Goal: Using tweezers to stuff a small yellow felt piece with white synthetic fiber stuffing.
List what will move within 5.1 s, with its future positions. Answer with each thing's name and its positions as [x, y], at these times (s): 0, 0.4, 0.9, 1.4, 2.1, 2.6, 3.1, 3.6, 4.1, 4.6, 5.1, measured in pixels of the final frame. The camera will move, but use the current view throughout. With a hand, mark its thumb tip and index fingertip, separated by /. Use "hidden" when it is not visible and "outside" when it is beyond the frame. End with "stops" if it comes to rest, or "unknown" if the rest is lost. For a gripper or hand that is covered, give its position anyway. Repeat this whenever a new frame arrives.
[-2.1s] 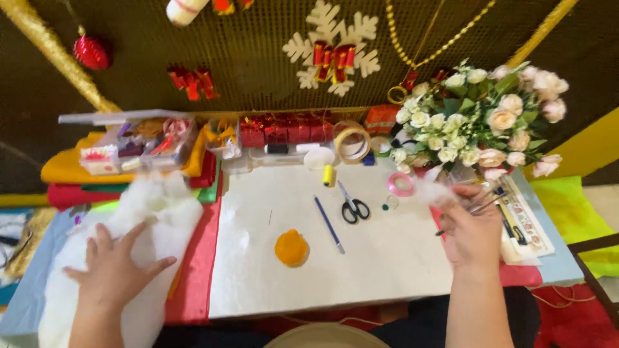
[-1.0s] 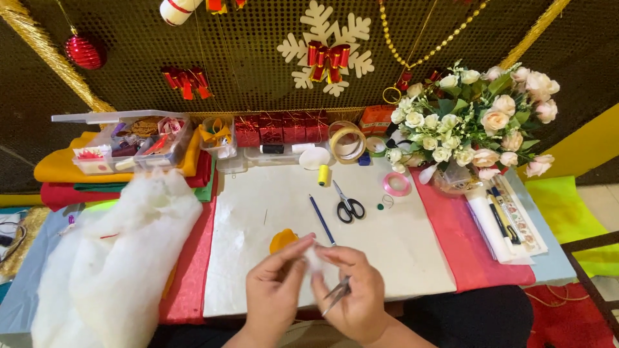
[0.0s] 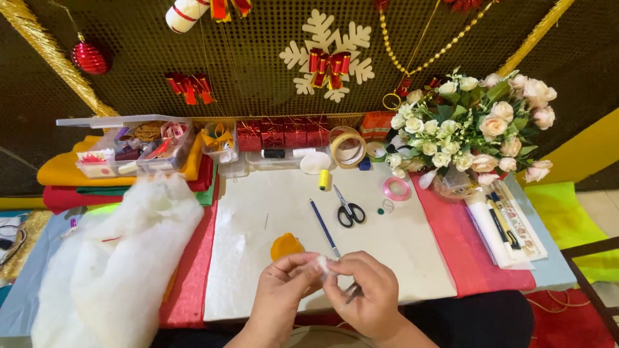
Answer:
metal tweezers: [352, 289] [357, 275] [346, 276] [359, 270] [344, 283] [341, 268] [330, 277] [338, 278] [342, 276] [340, 282] [343, 283]
small tuft of white stuffing: [323, 264] [308, 258] [306, 260] [334, 277] [320, 284] [305, 276] [299, 263] [312, 274] [312, 275] [312, 286] [312, 285]
left hand: [318, 266]/[320, 258] [302, 256]/[307, 243] [301, 259]/[302, 250] [332, 287]/[330, 266] [335, 290]/[327, 274] [314, 277]/[310, 272] [303, 259]/[303, 267] [314, 271]/[312, 276] [315, 271]/[314, 282] [319, 293]/[319, 293] [322, 295]/[319, 290]
right hand: [327, 273]/[329, 268] [346, 283]/[334, 252] [332, 284]/[337, 262] [333, 273]/[337, 274] [327, 275]/[330, 278] [344, 269]/[327, 266] [336, 284]/[335, 265] [343, 283]/[340, 271] [346, 283]/[342, 261] [342, 289]/[336, 263] [343, 289]/[335, 274]

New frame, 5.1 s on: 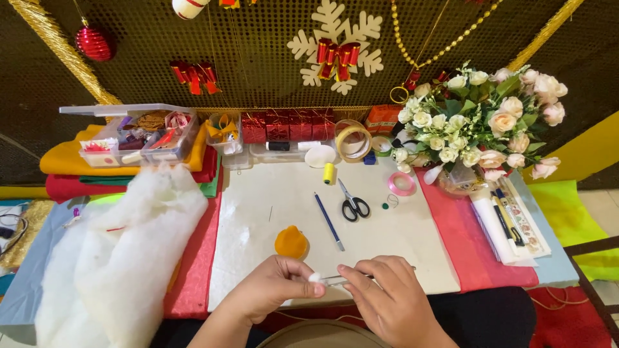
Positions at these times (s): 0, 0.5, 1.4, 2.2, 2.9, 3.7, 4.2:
yellow felt piece: [291, 243] [291, 243] [291, 243] [291, 243] [309, 257] [309, 275] [310, 267]
metal tweezers: [348, 278] [349, 270] [344, 277] [355, 274] [383, 260] [348, 286] [356, 277]
small tuft of white stuffing: [316, 279] [326, 268] [317, 269] [323, 266] [350, 247] [326, 281] [335, 271]
left hand: [325, 290]/[323, 285] [327, 282]/[327, 261] [323, 271]/[319, 267] [325, 277]/[314, 237] [312, 274]/[311, 234] [326, 278]/[309, 253] [320, 274]/[318, 259]
right hand: [347, 285]/[340, 269] [355, 274]/[348, 266] [341, 281]/[333, 264] [352, 273]/[346, 272] [375, 260]/[368, 256] [357, 292]/[356, 285] [369, 282]/[363, 276]

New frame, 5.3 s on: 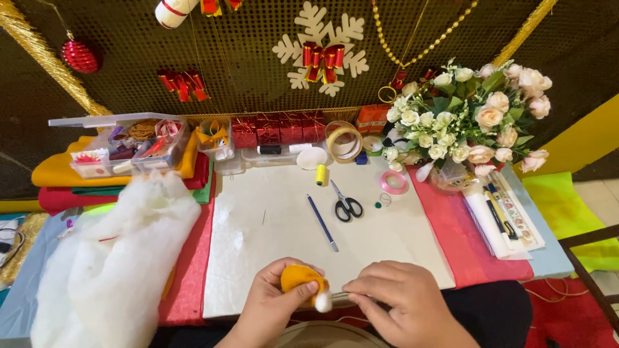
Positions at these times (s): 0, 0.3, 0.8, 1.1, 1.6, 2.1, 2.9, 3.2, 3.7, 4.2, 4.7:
metal tweezers: [342, 295] [342, 286] [351, 274] [346, 282] [350, 284] [345, 272] [336, 284] [337, 285] [335, 280] [334, 285] [378, 258]
small tuft of white stuffing: [323, 302] [325, 292] [332, 274] [327, 282] [326, 284] [326, 267] [320, 277] [321, 280] [321, 278] hidden hidden
left hand: [319, 285]/[314, 277] [318, 285]/[317, 276] [318, 285]/[318, 276] [318, 281]/[317, 277] [315, 277]/[314, 275] [318, 278]/[315, 265] [318, 285]/[311, 274] [320, 288]/[310, 276] [317, 281]/[315, 274] [328, 294]/[326, 280] [306, 272]/[313, 264]
right hand: [349, 292]/[344, 291] [350, 287]/[347, 283] [359, 277]/[355, 273] [354, 285]/[350, 282] [356, 285]/[351, 283] [352, 278]/[353, 269] [342, 290]/[344, 279] [342, 291]/[342, 282] [346, 285]/[344, 281] [343, 287]/[339, 283] [381, 268]/[370, 247]

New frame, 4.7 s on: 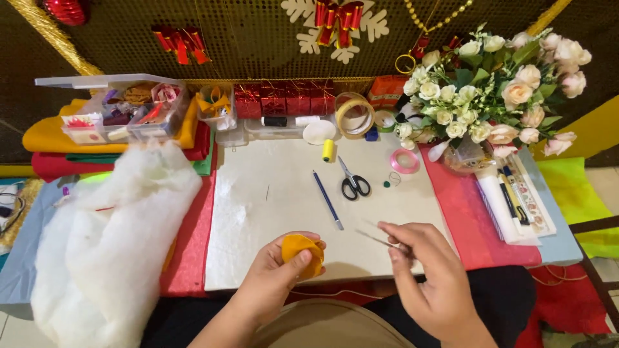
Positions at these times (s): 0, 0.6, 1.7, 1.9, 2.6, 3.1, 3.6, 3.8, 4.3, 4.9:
yellow felt piece: [302, 253] [317, 275] [326, 277] [325, 277] [323, 279] [321, 280] [323, 279] [322, 280] [315, 271] [292, 214]
metal tweezers: [389, 241] [405, 276] [376, 249] [391, 246] [375, 253] [380, 254] [386, 258] [388, 257] [393, 248] [407, 233]
left hand: [310, 251]/[318, 242] [329, 281]/[335, 267] [331, 271]/[344, 254] [331, 273]/[345, 253] [327, 268]/[344, 253] [328, 268]/[342, 250] [327, 268]/[340, 247] [327, 269]/[340, 247] [324, 262]/[328, 260] [285, 213]/[281, 199]
right hand: [391, 252]/[381, 229] [389, 278]/[423, 279] [362, 249]/[379, 248] [375, 245]/[395, 249] [355, 259]/[372, 254] [357, 258]/[373, 257] [366, 262]/[386, 260] [365, 261]/[384, 260] [379, 248]/[396, 245] [409, 222]/[417, 222]

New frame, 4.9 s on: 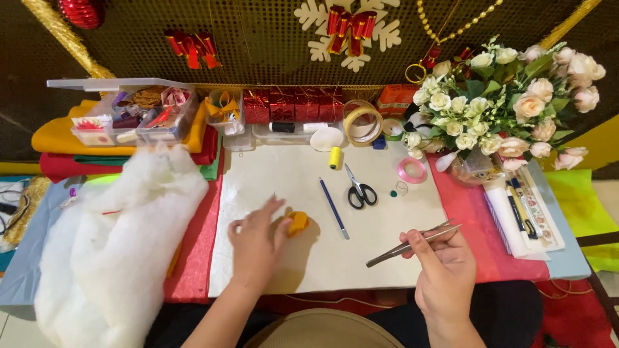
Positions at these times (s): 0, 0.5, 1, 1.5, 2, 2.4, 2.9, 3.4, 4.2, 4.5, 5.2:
metal tweezers: [413, 245] [436, 240] [374, 241] [329, 261] [394, 223] hidden hidden hidden [365, 243] [466, 224] [423, 223]
large mass of white fiber stuffing: [116, 246] [116, 251] [125, 252] [147, 258] [143, 260] [153, 262] [148, 266] [149, 271] [148, 270] [132, 270] [90, 243]
fluffy clump of white stuffing: hidden hidden hidden hidden [381, 225] [311, 261] [378, 232] [324, 274] [347, 254] [470, 210] [405, 226]
left hand: [289, 220]/[284, 206] [167, 207]/[154, 199] [202, 229]/[198, 220] [282, 283]/[285, 238] [235, 259]/[253, 255] [272, 270]/[275, 271] [268, 261]/[270, 265] [284, 277]/[287, 262] [304, 288]/[277, 283] [227, 282]/[235, 249] [172, 216]/[158, 194]
right hand: [415, 233]/[424, 233] [441, 228]/[453, 228] [363, 241]/[356, 227] [299, 268]/[299, 250] [369, 228]/[369, 226] [295, 292]/[307, 245] [372, 247]/[374, 226] [311, 291]/[310, 249] [330, 262]/[338, 248] [440, 216]/[463, 198] [392, 235]/[404, 221]

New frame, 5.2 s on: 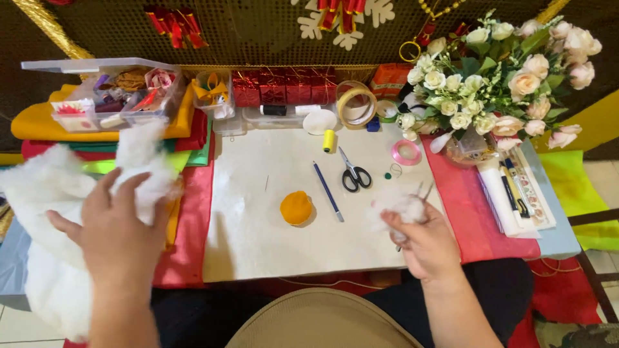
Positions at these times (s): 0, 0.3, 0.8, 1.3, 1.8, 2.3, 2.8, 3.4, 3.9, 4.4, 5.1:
metal tweezers: [418, 205] [374, 224] [363, 248] [381, 211] [350, 195] [316, 177] [278, 180] [302, 194] [322, 197] [337, 78] [354, 142]
fluffy clump of white stuffing: [400, 208] [348, 239] [333, 255] [365, 217] [363, 174] [359, 169] [354, 163] stops
sewing needle: [266, 184] [266, 184] [266, 184] [266, 184] [266, 184] [266, 184] [267, 186] [276, 197] [302, 195] hidden hidden
left hand: [164, 202]/[149, 181] [299, 264]/[295, 229] [303, 262]/[299, 227] [255, 190]/[259, 188] [259, 192]/[261, 190] [255, 215]/[246, 197] [255, 213]/[247, 195] [272, 195]/[273, 191] [297, 192]/[291, 193] [285, 216]/[267, 190] [279, 215]/[262, 193]
right hand: [387, 217]/[400, 204] [345, 248]/[355, 221] [342, 260]/[348, 246] [363, 225]/[373, 205] [378, 200]/[365, 184] [340, 178]/[326, 174] [297, 168]/[286, 173] [302, 196]/[298, 191] [313, 199]/[304, 192] [341, 84]/[337, 78] [339, 143]/[349, 122]

